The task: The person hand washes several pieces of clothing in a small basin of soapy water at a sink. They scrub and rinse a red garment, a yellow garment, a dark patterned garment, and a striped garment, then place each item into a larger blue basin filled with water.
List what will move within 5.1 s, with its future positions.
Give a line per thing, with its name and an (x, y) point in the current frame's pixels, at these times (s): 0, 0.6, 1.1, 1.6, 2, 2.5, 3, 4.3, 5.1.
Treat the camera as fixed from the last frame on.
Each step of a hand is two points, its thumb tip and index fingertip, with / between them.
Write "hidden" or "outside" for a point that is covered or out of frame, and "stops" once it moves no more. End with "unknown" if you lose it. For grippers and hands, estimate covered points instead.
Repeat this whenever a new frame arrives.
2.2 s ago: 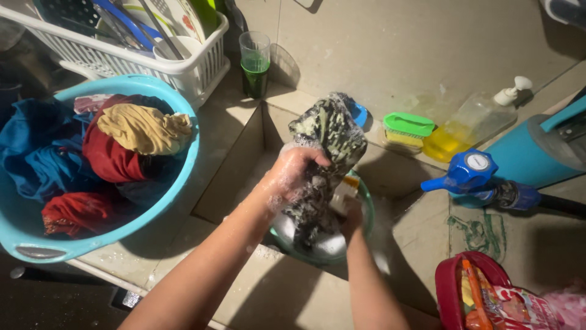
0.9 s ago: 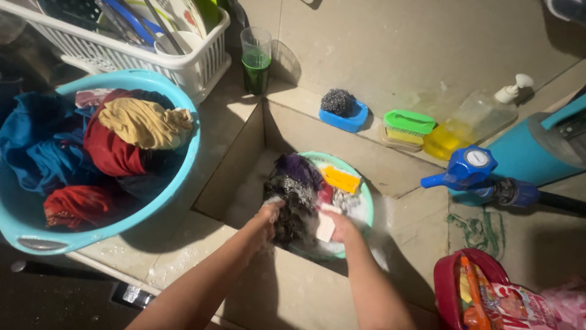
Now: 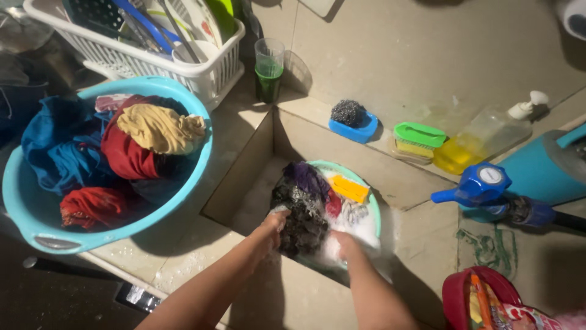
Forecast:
dark camouflage-patterned garment: (300, 223) (319, 209) (320, 205) (389, 148) (323, 198) (316, 204) (344, 188) (325, 207) (335, 203)
left hand: (289, 207)/(290, 223) (341, 206)/(343, 220) (341, 204)/(346, 211) (404, 87)/(431, 112) (325, 167)/(333, 174) (349, 156)/(353, 163) (334, 154)/(354, 152) (329, 164)/(342, 171) (352, 162)/(357, 166)
right hand: (325, 225)/(326, 230) (345, 190)/(342, 184) (349, 193)/(351, 194) (362, 198)/(361, 191) (335, 193)/(334, 179) (353, 217)/(356, 219) (376, 194)/(381, 178) (349, 184)/(335, 172) (353, 184)/(370, 171)

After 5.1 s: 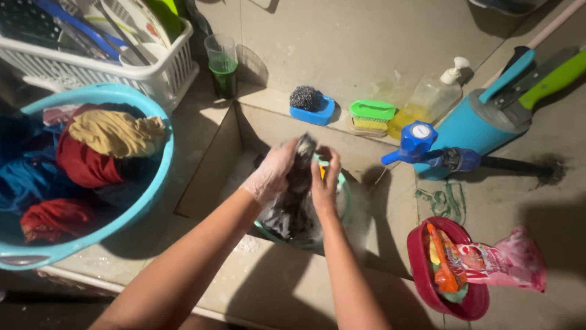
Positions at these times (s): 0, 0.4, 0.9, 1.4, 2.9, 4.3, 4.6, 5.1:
dark camouflage-patterned garment: (295, 188) (297, 132) (268, 190) (301, 185) (336, 139) (285, 180) (292, 179) (318, 156)
left hand: (302, 146)/(309, 150) (270, 62)/(293, 74) (285, 178)/(292, 178) (312, 148)/(311, 149) (287, 214)/(277, 189) (273, 147)/(281, 113) (292, 199)/(272, 150) (293, 201)/(294, 195)
right hand: (310, 169)/(323, 154) (313, 189)/(305, 178) (251, 190)/(264, 176) (331, 175)/(333, 171) (400, 79)/(380, 75) (314, 171)/(300, 164) (315, 150)/(305, 143) (357, 130)/(350, 108)

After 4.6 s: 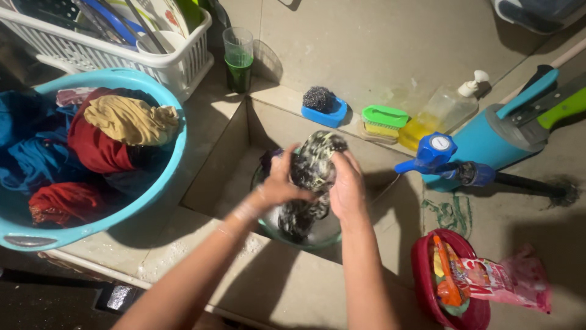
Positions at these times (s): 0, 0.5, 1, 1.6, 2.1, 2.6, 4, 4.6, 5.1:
dark camouflage-patterned garment: (311, 179) (338, 157) (300, 172) (305, 222) (301, 225) (299, 230) hidden hidden (303, 211)
left hand: (309, 199)/(292, 148) (306, 201)/(306, 194) (313, 175)/(311, 169) (306, 242)/(288, 192) (287, 234)/(289, 203) (290, 230)/(292, 209) (284, 221)/(283, 221) (285, 220)/(284, 220) (307, 201)/(312, 204)
right hand: (339, 152)/(329, 144) (389, 135)/(383, 113) (301, 208)/(317, 172) (311, 205)/(314, 193) (306, 226)/(295, 218) (306, 236)/(298, 233) (304, 240)/(304, 241) (302, 239)/(305, 241) (292, 198)/(292, 205)

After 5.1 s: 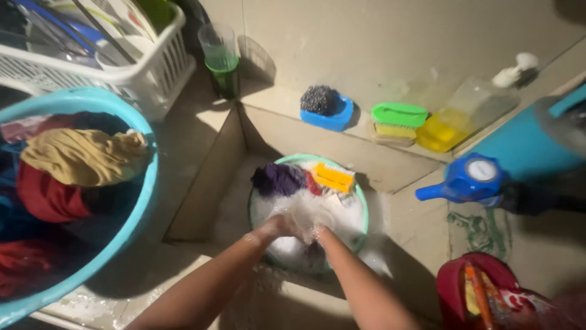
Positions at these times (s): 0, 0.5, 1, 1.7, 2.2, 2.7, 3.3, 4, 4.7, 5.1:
dark camouflage-patterned garment: (304, 234) (342, 170) (339, 200) (293, 205) (297, 215) (310, 210) (81, 164) (84, 167) (65, 168) (65, 168)
left hand: (309, 221)/(315, 223) (298, 176)/(307, 175) (338, 190)/(340, 181) (278, 180)/(299, 179) (298, 198)/(314, 205) (288, 200)/(286, 198) (2, 160)/outside (83, 164)/(58, 125) outside/(253, 266) (302, 247)/(300, 205)
right hand: (291, 220)/(292, 228) (391, 163)/(393, 137) (335, 201)/(325, 193) (338, 218)/(305, 212) (330, 198)/(328, 195) (328, 197)/(305, 190) (3, 141)/(16, 102) (86, 161)/(46, 106) (269, 326)/(268, 273) (313, 233)/(320, 211)

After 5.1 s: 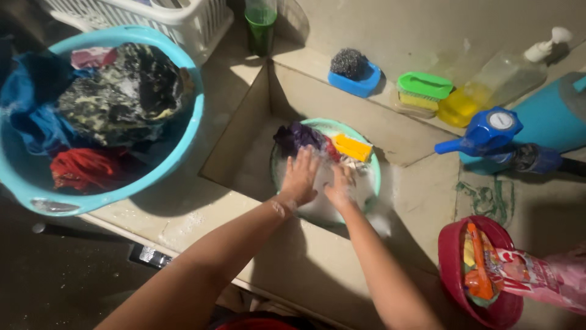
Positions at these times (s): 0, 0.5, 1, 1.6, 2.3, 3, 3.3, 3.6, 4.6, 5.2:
black and white striped garment: (355, 168) (355, 168) (355, 168) (355, 168) (355, 168) (362, 116) (390, 74) (388, 102) (372, 125) (325, 162)
left hand: (315, 194)/(317, 156) (298, 169)/(301, 146) (302, 162)/(302, 160) (343, 151)/(348, 148) (291, 174)/(296, 176) (309, 156)/(316, 164) (328, 168)/(345, 179) (313, 138)/(330, 145) (332, 159)/(334, 147) (352, 122)/(351, 128)
right hand: (324, 186)/(333, 167) (308, 201)/(312, 194) (323, 165)/(325, 172) (316, 146)/(334, 141) (334, 184)/(352, 172) (406, 107)/(394, 82) outside (477, 35)/(482, 2) (409, 95)/(402, 73) (366, 143)/(359, 134)

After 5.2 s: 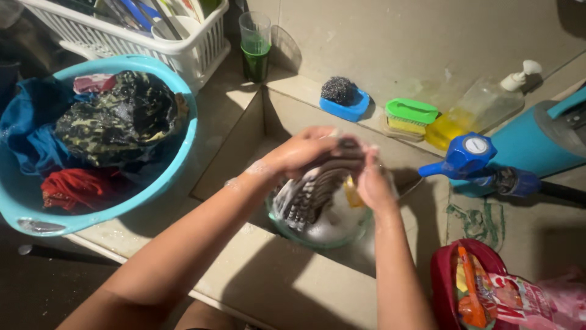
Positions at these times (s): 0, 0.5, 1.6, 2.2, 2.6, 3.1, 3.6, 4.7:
black and white striped garment: (316, 183) (321, 178) (324, 183) (300, 206) (307, 194) (362, 122) (336, 168) (311, 199)
left hand: (337, 145)/(336, 150) (299, 119)/(316, 122) (330, 160)/(333, 149) (314, 159)/(323, 168) (322, 128)/(318, 146) (323, 217)/(320, 218) (349, 140)/(347, 147) (319, 152)/(329, 164)
right hand: (355, 166)/(350, 157) (358, 147)/(338, 143) (347, 147)/(348, 138) (317, 168)/(329, 160) (318, 170)/(329, 163) outside (347, 174)/(360, 159) (321, 188)/(332, 169)

